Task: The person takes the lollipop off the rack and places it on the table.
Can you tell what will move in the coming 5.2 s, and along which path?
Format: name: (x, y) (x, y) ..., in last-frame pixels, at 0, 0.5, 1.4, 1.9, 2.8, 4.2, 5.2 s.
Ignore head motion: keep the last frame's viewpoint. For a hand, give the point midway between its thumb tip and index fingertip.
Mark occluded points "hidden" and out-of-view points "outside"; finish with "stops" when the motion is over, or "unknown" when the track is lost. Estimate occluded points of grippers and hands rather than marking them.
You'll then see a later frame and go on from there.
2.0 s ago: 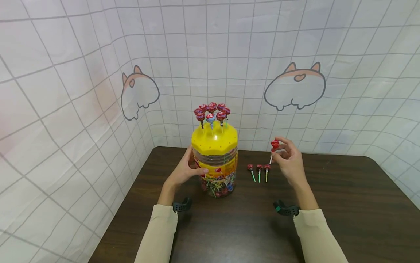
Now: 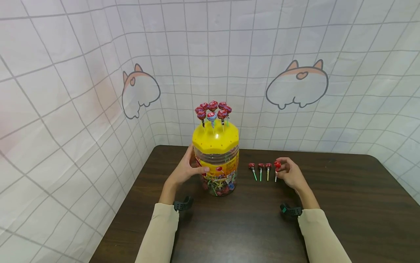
right hand: (272, 166) (272, 165) (272, 166) (273, 168) (273, 165) (227, 127) (225, 115)

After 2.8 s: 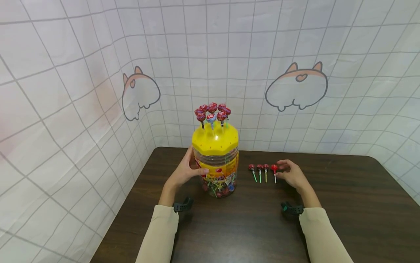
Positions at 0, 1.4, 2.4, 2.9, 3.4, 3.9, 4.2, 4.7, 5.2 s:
dark red lollipop with yellow stick: (222, 118) (222, 118) (224, 112) (244, 119) (257, 138) (268, 152) (273, 156) (278, 161) (280, 164)
right hand: (273, 167) (227, 129) (225, 116) (241, 122) (254, 139) (263, 151) (268, 156) (274, 162) (276, 164)

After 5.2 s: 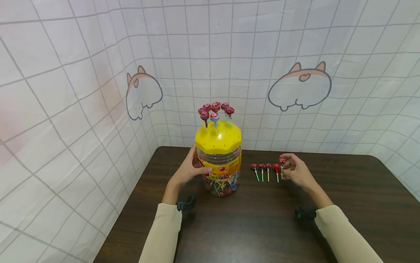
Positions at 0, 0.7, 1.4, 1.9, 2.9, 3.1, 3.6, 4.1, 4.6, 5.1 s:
dark red lollipop with yellow stick: (282, 163) (283, 166) (283, 166) (281, 168) (279, 169) (279, 174) stops
dark red lollipop with green stick: (230, 113) (230, 113) (230, 113) (230, 113) (230, 113) (230, 113) (230, 113) (230, 113) (231, 108) (242, 107)
right hand: (278, 163) (278, 165) (278, 166) (277, 168) (275, 167) (274, 158) (245, 128) (231, 112) (230, 108) (238, 107)

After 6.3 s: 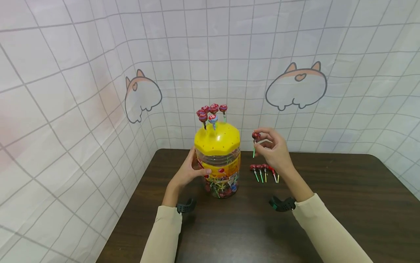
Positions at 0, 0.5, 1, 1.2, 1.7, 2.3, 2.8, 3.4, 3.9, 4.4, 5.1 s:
dark red lollipop with green stick: (256, 138) (258, 150) (259, 165) (259, 170) (257, 177) (255, 179) (256, 180) (256, 182) (255, 184) (253, 189) (253, 189)
right hand: (252, 138) (255, 150) (256, 164) (255, 169) (254, 177) (252, 179) (253, 180) (253, 181) (254, 181) (248, 149) (217, 121)

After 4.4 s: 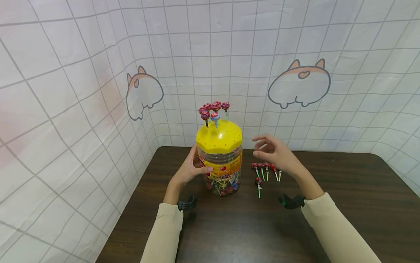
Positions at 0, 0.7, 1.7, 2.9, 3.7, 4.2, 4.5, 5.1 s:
blue lollipop with yellow stick: (215, 118) (215, 118) (222, 113) (249, 142) (263, 159) (267, 170) (267, 175) (266, 181)
right hand: (250, 147) (220, 118) (220, 114) (245, 142) (258, 158) (262, 168) (262, 173) (262, 178)

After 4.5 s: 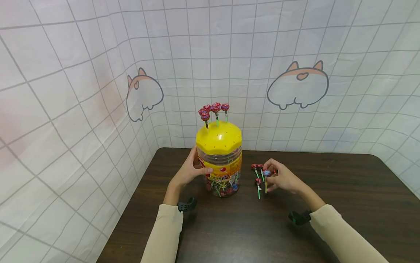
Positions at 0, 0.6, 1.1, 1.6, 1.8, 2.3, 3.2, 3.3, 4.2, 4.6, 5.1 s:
blue lollipop with yellow stick: (266, 175) (266, 181) (266, 183) (266, 184) (266, 184) stops
right hand: (262, 173) (261, 178) (261, 180) (262, 181) (262, 182) (261, 182) (256, 155) (254, 146) (226, 111) (225, 110) (228, 107)

